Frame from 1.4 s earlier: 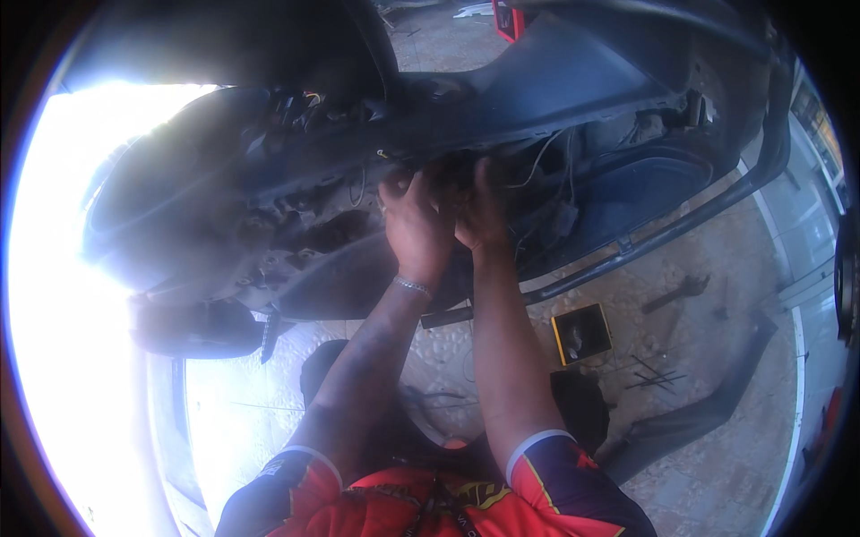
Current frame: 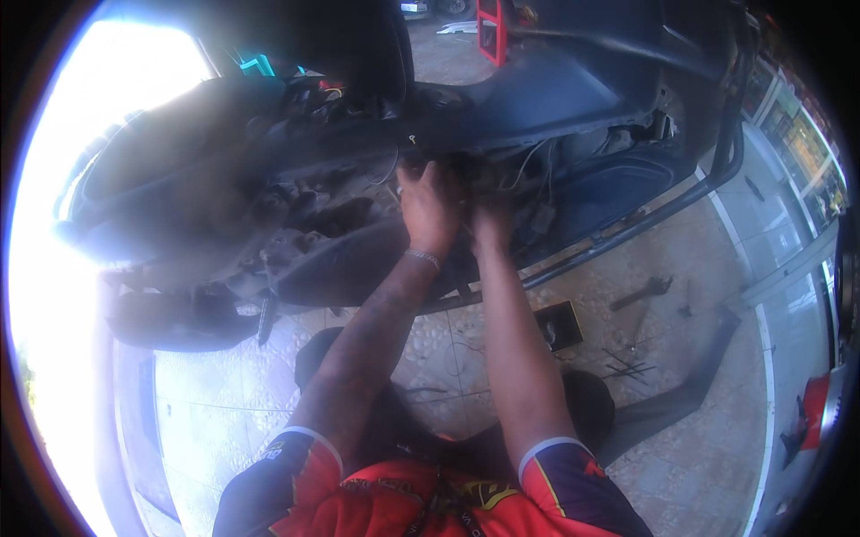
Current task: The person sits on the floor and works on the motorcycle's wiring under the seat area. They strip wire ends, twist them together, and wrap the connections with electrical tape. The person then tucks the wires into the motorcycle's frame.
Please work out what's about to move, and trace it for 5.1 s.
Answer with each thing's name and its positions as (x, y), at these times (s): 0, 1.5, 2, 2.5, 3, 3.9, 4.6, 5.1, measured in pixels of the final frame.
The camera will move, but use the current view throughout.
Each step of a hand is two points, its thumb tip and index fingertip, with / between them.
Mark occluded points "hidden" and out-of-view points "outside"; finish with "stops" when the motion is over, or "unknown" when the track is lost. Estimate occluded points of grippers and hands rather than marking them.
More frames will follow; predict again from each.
left hand: (450, 175)/(444, 168) (456, 174)/(458, 160) (458, 182)/(459, 164) stops
right hand: (464, 184)/(470, 195) (464, 171)/(466, 169) (465, 178)/(470, 171) (470, 180)/(478, 179) (479, 180)/(482, 171) (471, 184)/(475, 176) (469, 178)/(473, 169) (473, 176)/(475, 167)

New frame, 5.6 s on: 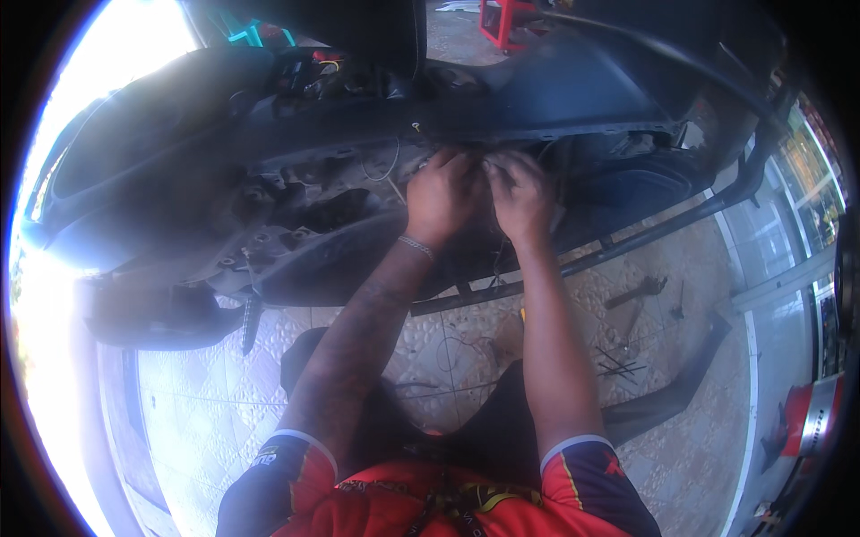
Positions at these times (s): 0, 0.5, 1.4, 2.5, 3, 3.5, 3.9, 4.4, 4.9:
black wiring harness: (478, 160) (476, 159) (471, 152) (466, 148) (460, 185) (448, 201) (424, 198) (408, 180) (401, 179)
thin wire with metal terminal: (396, 157) (396, 157) (396, 157) (396, 157) (392, 164) (408, 180) hidden hidden hidden
left hand: (478, 175)/(477, 159) (476, 170)/(477, 163) (477, 164)/(476, 156) (470, 171)/(466, 151) (473, 200)/(450, 154) (457, 236)/(444, 198) (432, 221)/(422, 206) (404, 191)/(397, 189) (399, 188)/(384, 183)
right hand: (491, 164)/(493, 159) (494, 166)/(493, 161) (491, 134)/(491, 131) (477, 144)/(480, 131) (408, 156)/(406, 136) (466, 222)/(456, 208) (449, 217)/(426, 192) (418, 183)/(415, 166) (412, 186)/(407, 165)

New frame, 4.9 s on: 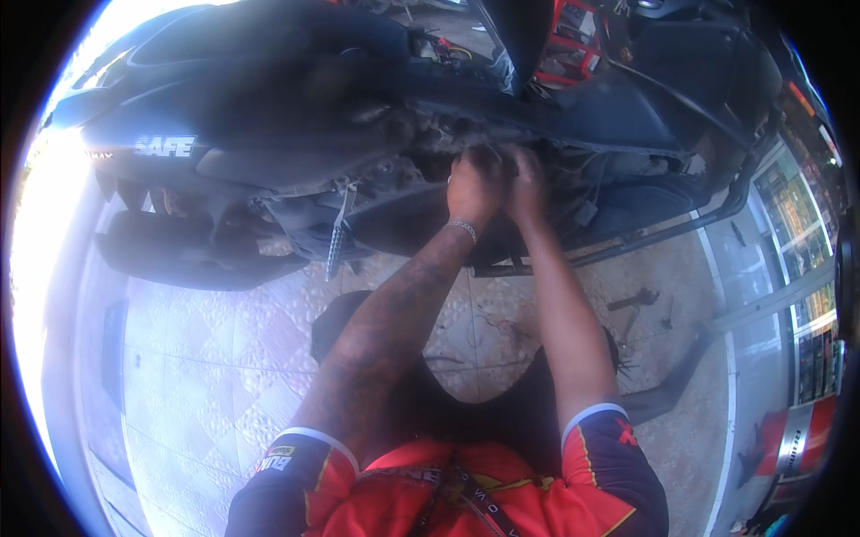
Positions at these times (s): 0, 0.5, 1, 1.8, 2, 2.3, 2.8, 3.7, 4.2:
black wiring harness: (500, 158) (497, 156) (499, 162) (493, 157) (502, 164) (498, 165) (487, 165) (481, 164) (474, 163)
left hand: (502, 162)/(484, 159) (498, 168)/(486, 162) (496, 167)/(487, 168) (495, 168)/(490, 165) (497, 171)/(492, 167) (497, 172)/(491, 169) (493, 169)/(483, 170) (474, 162)/(474, 162) (462, 173)/(466, 166)
right hand: (505, 166)/(506, 150) (503, 162)/(503, 153) (509, 158)/(510, 154) (515, 141)/(503, 145) (537, 156)/(526, 154) (532, 147)/(518, 146) (518, 144)/(507, 146) (521, 133)/(512, 134) (521, 143)/(511, 140)

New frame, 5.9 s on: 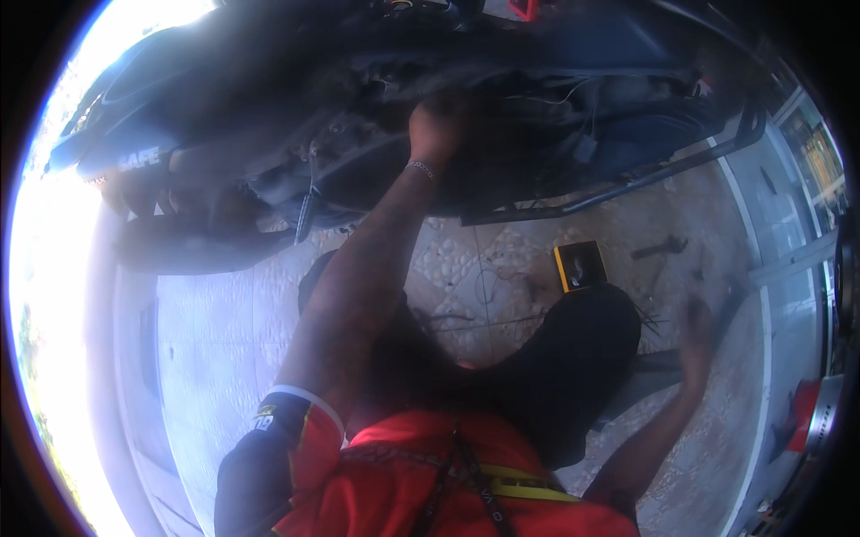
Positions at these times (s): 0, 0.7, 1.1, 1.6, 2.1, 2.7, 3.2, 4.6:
black wiring harness: (468, 107) (465, 101) (471, 99) (476, 97) (475, 96) (482, 99) (487, 101) (492, 110)
right hand: (684, 325)/(694, 312) (480, 109)/(480, 93) (481, 103)/(482, 88) (485, 95)/(491, 85) (481, 96)/(483, 84) (491, 102)/(491, 88) (495, 103)/(490, 89) (494, 110)/(492, 105)

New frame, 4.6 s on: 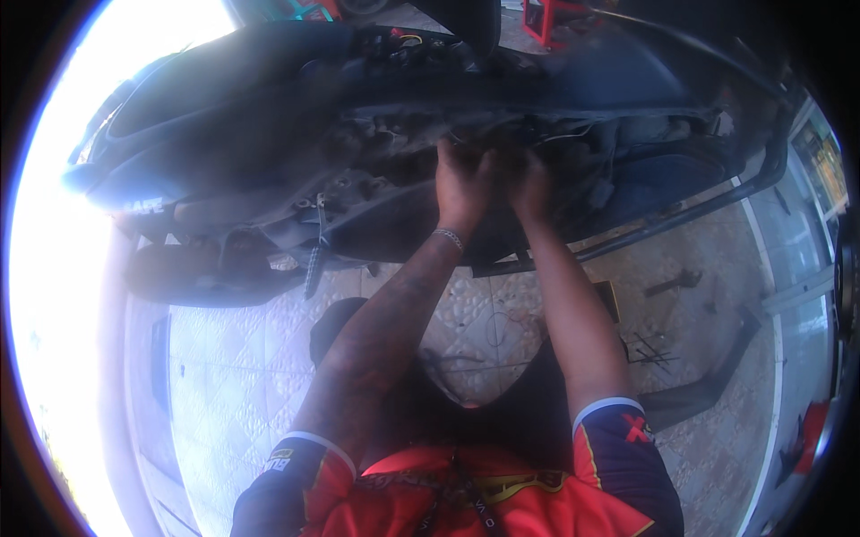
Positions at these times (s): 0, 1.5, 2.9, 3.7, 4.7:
black wiring harness: (505, 158) (500, 160) (478, 158) (472, 162) (470, 159)
left hand: (493, 155)/(465, 141) (491, 156)/(469, 144) (469, 154)/(461, 150) (450, 159)/(436, 157) (449, 162)/(436, 158)
right hand: (508, 158)/(506, 151) (496, 167)/(497, 148) (486, 165)/(481, 149) (491, 171)/(489, 145) (486, 172)/(488, 146)

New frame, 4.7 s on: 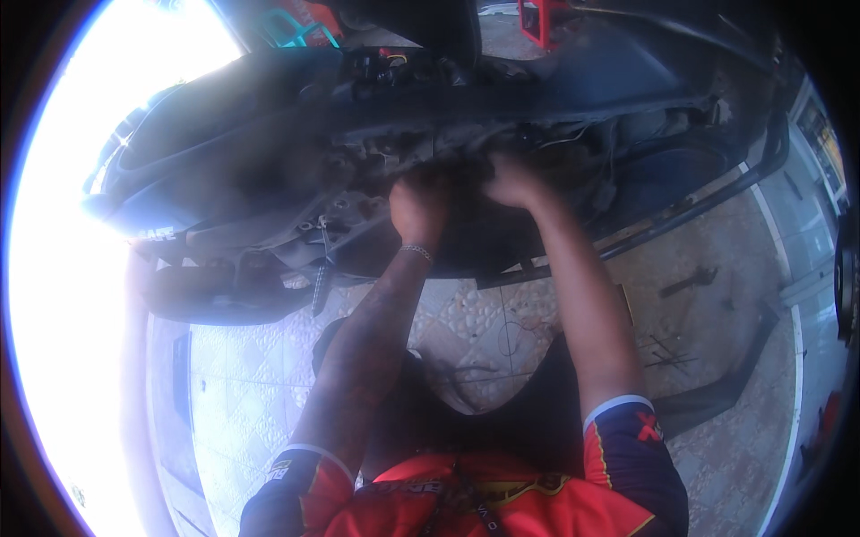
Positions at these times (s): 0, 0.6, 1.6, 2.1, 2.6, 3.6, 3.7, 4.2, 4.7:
black wiring harness: (468, 170) (490, 162) (491, 163) (486, 164) (486, 163) (488, 161) (490, 160) stops
right hand: (486, 182)/(486, 155) (554, 139)/(564, 129) (534, 138)/(543, 134) (517, 138)/(529, 150) (521, 138)/(537, 143) (513, 132)/(529, 137) (515, 132)/(531, 135) (528, 137)/(527, 128) (547, 150)/(549, 139)

